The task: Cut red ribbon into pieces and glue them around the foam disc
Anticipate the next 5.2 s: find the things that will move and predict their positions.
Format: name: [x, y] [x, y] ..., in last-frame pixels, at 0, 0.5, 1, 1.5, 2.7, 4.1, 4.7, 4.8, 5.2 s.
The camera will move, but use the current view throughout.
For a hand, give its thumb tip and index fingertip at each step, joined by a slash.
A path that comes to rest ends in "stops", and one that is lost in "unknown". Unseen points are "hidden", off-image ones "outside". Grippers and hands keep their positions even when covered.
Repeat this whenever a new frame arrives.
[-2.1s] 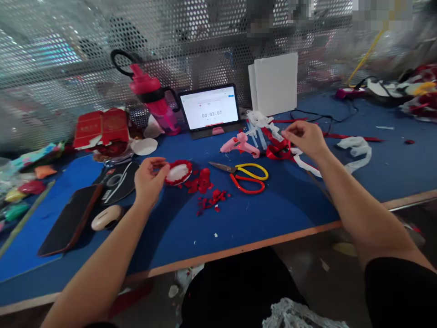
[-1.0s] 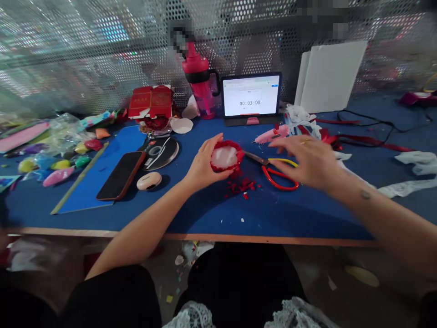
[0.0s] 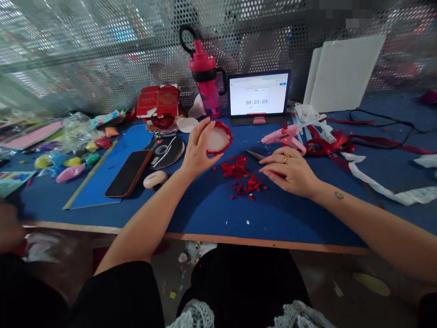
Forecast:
short red ribbon strip: hidden hidden hidden hidden [241, 171] [251, 182] stops
left hand: [223, 155]/[216, 123] [224, 150]/[212, 128] [221, 143]/[218, 132] [219, 144]/[220, 140] [240, 165]/[239, 165] [249, 182]/[246, 185] [252, 188]/[249, 189] [252, 188]/[248, 190] [253, 192]/[248, 193]
right hand: [266, 172]/[261, 172] [304, 163]/[314, 172] [353, 142]/[352, 123] [333, 130]/[336, 137] [253, 183]/[254, 184] [252, 188]/[258, 190] stops

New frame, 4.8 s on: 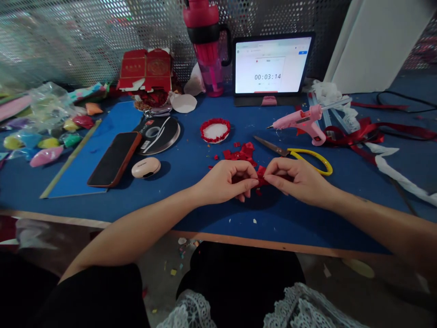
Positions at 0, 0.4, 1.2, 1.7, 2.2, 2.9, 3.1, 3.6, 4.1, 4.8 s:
scissors with red and yellow handles: [291, 154] [291, 154] [291, 154] [288, 158] [287, 161] [284, 167] [283, 170] [284, 172] [283, 171] [287, 160]
short red ribbon strip: [261, 178] [260, 179] [256, 180] [238, 165] [243, 154] [231, 144] [234, 146] [236, 147] [235, 147] [200, 121]
left hand: [261, 183]/[256, 185] [263, 189]/[257, 189] [263, 195]/[260, 188] [246, 158]/[247, 164] [244, 156]/[245, 164] [234, 141]/[236, 150] [237, 145]/[240, 155] [238, 146]/[241, 156] [237, 146]/[242, 155] [219, 129]/[213, 131]
right hand: [264, 182]/[270, 185] [263, 183]/[267, 186] [259, 187]/[267, 191] [293, 161]/[307, 157] unknown

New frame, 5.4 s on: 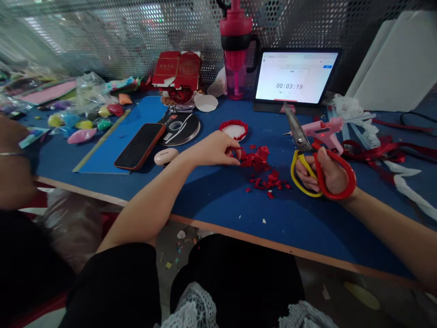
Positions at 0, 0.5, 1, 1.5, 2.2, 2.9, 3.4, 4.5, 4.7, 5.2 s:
scissors with red and yellow handles: [309, 155] [309, 155] [310, 154] [314, 153] [302, 164] [300, 171] [301, 171] [299, 163] [301, 160] [296, 168]
short red ribbon strip: [238, 154] [241, 158] [153, 227] [246, 135] [259, 132] [264, 135] [265, 137] [254, 132] [256, 132] [247, 125]
left hand: [239, 164]/[238, 161] [237, 164]/[238, 166] [168, 174]/[165, 184] [251, 117]/[257, 144] [259, 132]/[257, 139] [266, 136]/[260, 144] [266, 139]/[257, 145] [254, 136]/[259, 133] [256, 134]/[257, 130] [251, 127]/[249, 130]
right hand: [315, 146]/[307, 175] [320, 146]/[305, 175] [317, 146]/[306, 174] [320, 147]/[306, 172] [300, 183]/[296, 180] [291, 185]/[299, 185] [292, 184]/[306, 187] [300, 176]/[292, 179] [298, 181]/[289, 175] [294, 193]/[296, 182]

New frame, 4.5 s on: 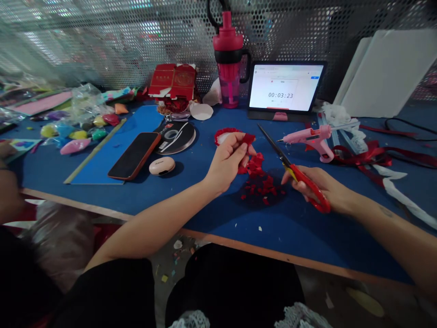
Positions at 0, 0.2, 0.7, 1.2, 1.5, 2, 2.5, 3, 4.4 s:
short red ribbon strip: [247, 141] [249, 141] [240, 135] [252, 141] [254, 143] [254, 143] [255, 143] [255, 144] [244, 137]
left hand: [248, 145]/[252, 142] [249, 143]/[250, 139] [245, 136]/[243, 140] [254, 144]/[249, 146] [258, 146]/[251, 151] [257, 146]/[251, 152] [257, 147]/[251, 152] [258, 148]/[251, 153] [245, 139]/[246, 142]
right hand: [293, 183]/[286, 185] [292, 188]/[284, 181] [289, 200]/[291, 188] [287, 195]/[292, 187] [286, 195]/[292, 188] [287, 195]/[293, 191] [287, 192]/[297, 190] [286, 189]/[304, 191] [292, 196]/[293, 185]

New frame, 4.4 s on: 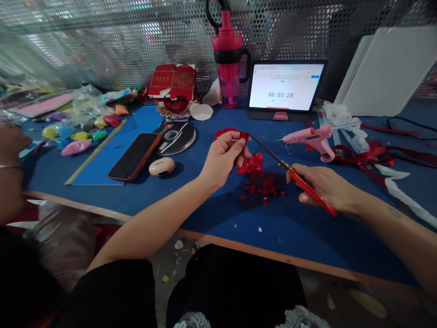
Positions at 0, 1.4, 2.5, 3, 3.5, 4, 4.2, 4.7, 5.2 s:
short red ribbon strip: [244, 138] [255, 145] [247, 141] [244, 136] [244, 135] [254, 143] [255, 143] [255, 144] [250, 146]
left hand: [245, 139]/[246, 142] [254, 149]/[249, 152] [250, 140]/[242, 143] [242, 141]/[242, 139] [243, 137]/[238, 142] [254, 146]/[248, 150] stops
right hand: [293, 196]/[294, 185] [286, 191]/[301, 192] [296, 190]/[289, 182] unknown

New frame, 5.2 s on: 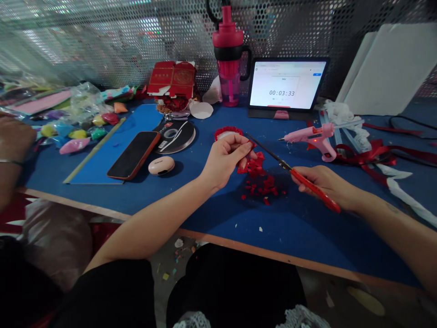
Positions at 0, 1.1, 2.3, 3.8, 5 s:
short red ribbon strip: [251, 145] [253, 139] [246, 144] [244, 134] [254, 140]
left hand: [254, 144]/[249, 147] [252, 144]/[248, 147] [246, 145]/[252, 141] [242, 138]/[243, 137] [252, 144]/[249, 147]
right hand: [291, 187]/[305, 188] [292, 197]/[295, 186] [294, 182]/[294, 185] [295, 190]/[295, 185] [288, 188]/[300, 190]

